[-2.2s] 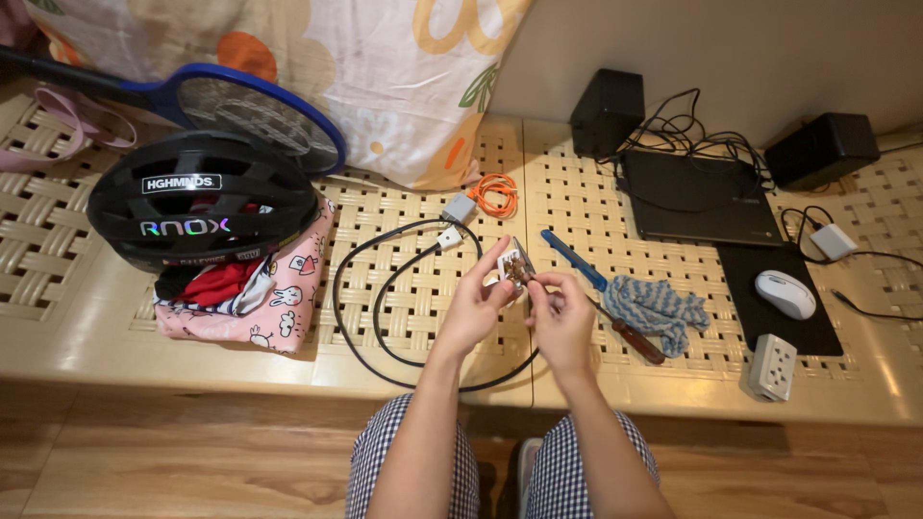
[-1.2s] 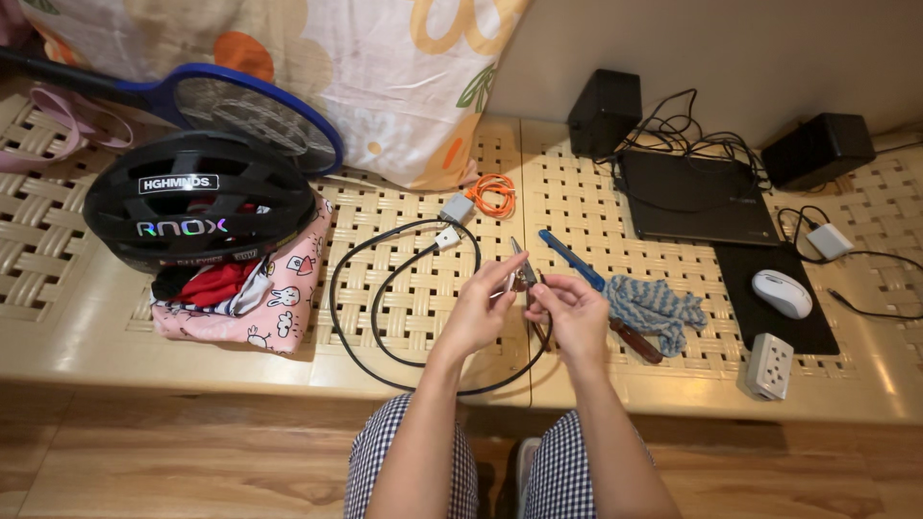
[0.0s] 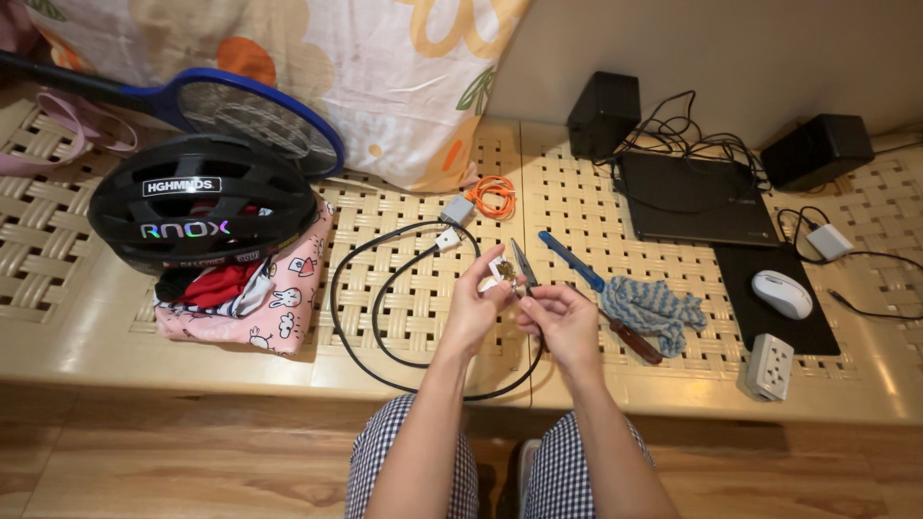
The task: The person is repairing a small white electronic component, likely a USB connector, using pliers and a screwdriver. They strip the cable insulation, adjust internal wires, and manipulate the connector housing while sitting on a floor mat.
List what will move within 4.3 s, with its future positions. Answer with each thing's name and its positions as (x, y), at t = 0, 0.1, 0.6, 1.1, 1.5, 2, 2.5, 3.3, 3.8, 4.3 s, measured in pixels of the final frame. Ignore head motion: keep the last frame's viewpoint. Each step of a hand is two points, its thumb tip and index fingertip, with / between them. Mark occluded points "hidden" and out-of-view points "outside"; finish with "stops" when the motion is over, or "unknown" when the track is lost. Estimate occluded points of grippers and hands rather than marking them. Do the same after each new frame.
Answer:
white plug body with brass terminals: (503, 272) (503, 273) (495, 267) (509, 276) (512, 281) (512, 290) (445, 275) (433, 294) stops
left hand: (507, 283)/(503, 245) (506, 285)/(502, 247) (486, 275)/(482, 237) (503, 290)/(502, 248) (510, 295)/(506, 256) (496, 284)/(505, 266) (437, 267)/(435, 260) (494, 280)/(490, 275) (521, 291)/(529, 283) (530, 290)/(533, 296)
right hand: (528, 299)/(531, 292) (530, 297)/(534, 290) (521, 275)/(529, 265) (524, 292)/(525, 274) (522, 292)/(522, 279) (528, 294)/(524, 279) (530, 299)/(532, 284) (509, 307)/(519, 311) (526, 310)/(533, 300) (555, 294)/(560, 272)

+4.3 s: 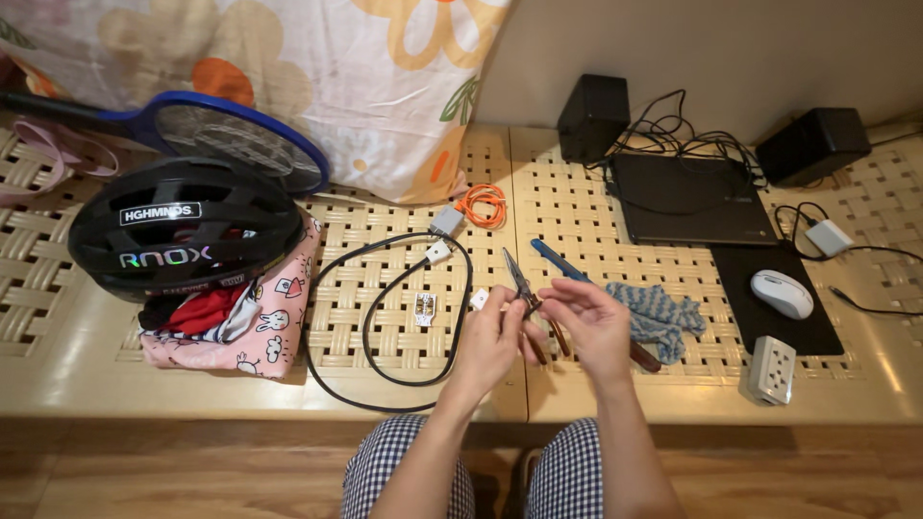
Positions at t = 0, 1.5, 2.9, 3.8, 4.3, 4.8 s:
left hand: (523, 303)/(527, 308) (534, 318)/(536, 322) (554, 342)/(554, 333) (551, 351)/(556, 342) (557, 350)/(555, 370) (556, 358)/(555, 356)
right hand: (551, 304)/(555, 281) (564, 321)/(565, 312) (588, 357)/(577, 362) (589, 355)/(593, 390) (591, 359)/(590, 337) (590, 359)/(601, 390)

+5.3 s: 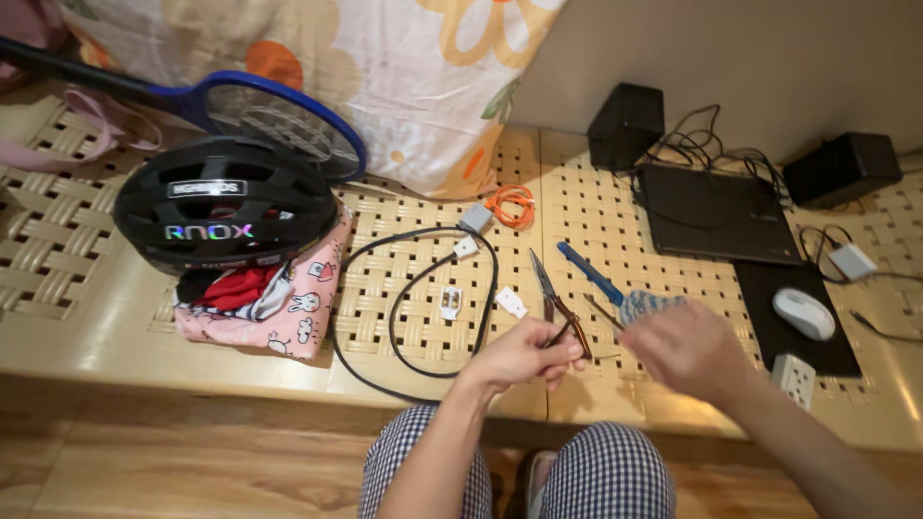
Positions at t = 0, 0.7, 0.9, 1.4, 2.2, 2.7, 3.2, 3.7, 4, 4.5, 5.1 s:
left hand: (579, 349)/(577, 365) (577, 335)/(578, 352) (573, 338)/(572, 358) (581, 353)/(577, 369) (582, 353)/(578, 366) (583, 357)/(584, 361) (583, 356)/(580, 366) (582, 353)/(574, 370) (579, 351)/(576, 361) (585, 358)/(578, 360) (584, 367)/(580, 350)
right hand: (628, 341)/(627, 329) (602, 339)/(599, 329) (606, 348)/(606, 328) (604, 352)/(603, 357) (611, 362)/(601, 365) (609, 339)/(593, 353) (611, 344)/(611, 361) (607, 352)/(605, 339) (613, 357)/(613, 343) (626, 351)/(621, 363) (626, 356)/(623, 367)

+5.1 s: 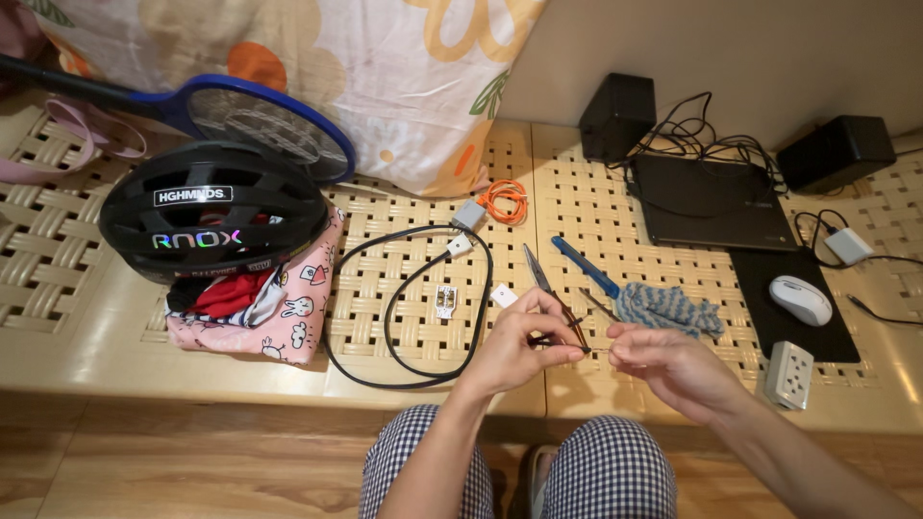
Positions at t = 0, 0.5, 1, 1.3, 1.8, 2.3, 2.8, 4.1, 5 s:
right hand: (622, 350)/(620, 362) (617, 376)/(615, 335) (625, 372)/(614, 350) (617, 359)/(619, 355) (613, 375)/(619, 337) (632, 361)/(620, 349) (618, 367)/(615, 373) (621, 367)/(624, 368) (627, 362)/(625, 347)

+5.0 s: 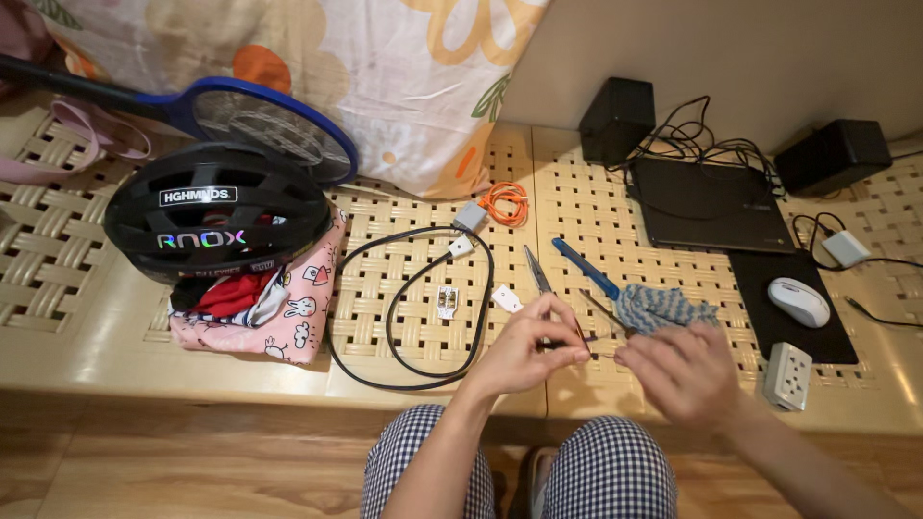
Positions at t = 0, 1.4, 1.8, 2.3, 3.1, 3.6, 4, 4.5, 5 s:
black power cord with white plug: (389, 307) (394, 305) (386, 303) (399, 290) (386, 298) (387, 301) stops
blue utility knife: (586, 268) (586, 268) (586, 268) (594, 256) (584, 266) (575, 284) (551, 321) (538, 345) (539, 359)
left hand: (586, 362)/(583, 353) (574, 330)/(573, 320) (502, 287)/(504, 277) (484, 287)/(477, 278) (486, 291)/(484, 274) (485, 289)/(486, 267) (481, 294)/(483, 273) (496, 310)/(499, 303) (492, 345)/(494, 335)
right hand: (628, 361)/(626, 346) (626, 320)/(616, 327) (647, 302)/(643, 294) (588, 281)/(584, 282) (571, 301)/(562, 282) (563, 313)/(556, 307) (498, 353)/(529, 355) (499, 367)/(526, 377) (500, 389)/(526, 395)

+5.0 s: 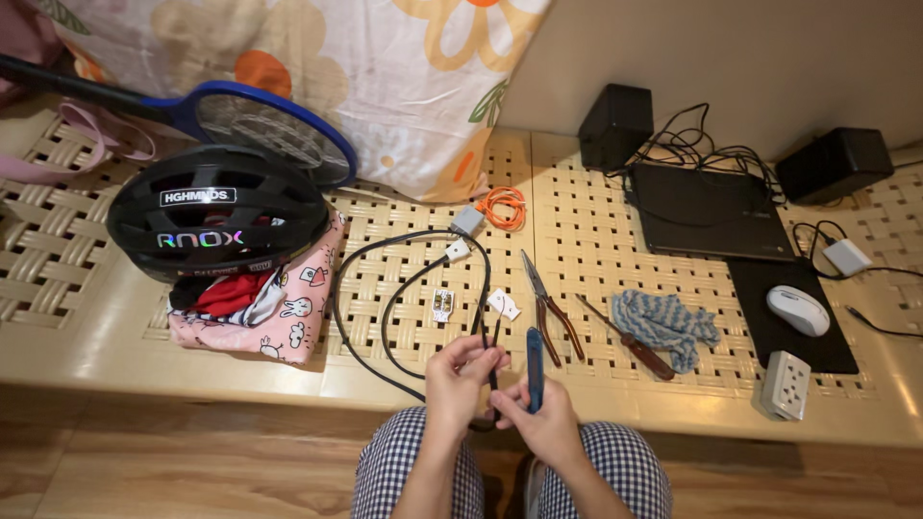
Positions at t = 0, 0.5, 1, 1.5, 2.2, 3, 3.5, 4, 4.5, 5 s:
blue utility knife: (535, 369) (529, 344) (483, 334) (474, 326) (470, 324) (470, 333) (470, 334) (471, 335) (506, 344) (572, 339)
left hand: (491, 353)/(494, 343) (491, 349)/(492, 343) (445, 336)/(438, 330) (441, 332)/(433, 325) (439, 333)/(435, 326) (439, 339)/(436, 330) (439, 339)/(435, 330) (439, 341)/(434, 333) (476, 346)/(473, 334) (509, 321)/(512, 311)
right hand: (499, 397)/(525, 404) (495, 372)/(501, 379) (446, 356)/(471, 368) (440, 353)/(470, 363) (438, 352)/(467, 357) (439, 364)/(466, 369) (440, 361)/(468, 367) (440, 363)/(469, 369) (469, 366)/(486, 370) (583, 375)/(571, 351)

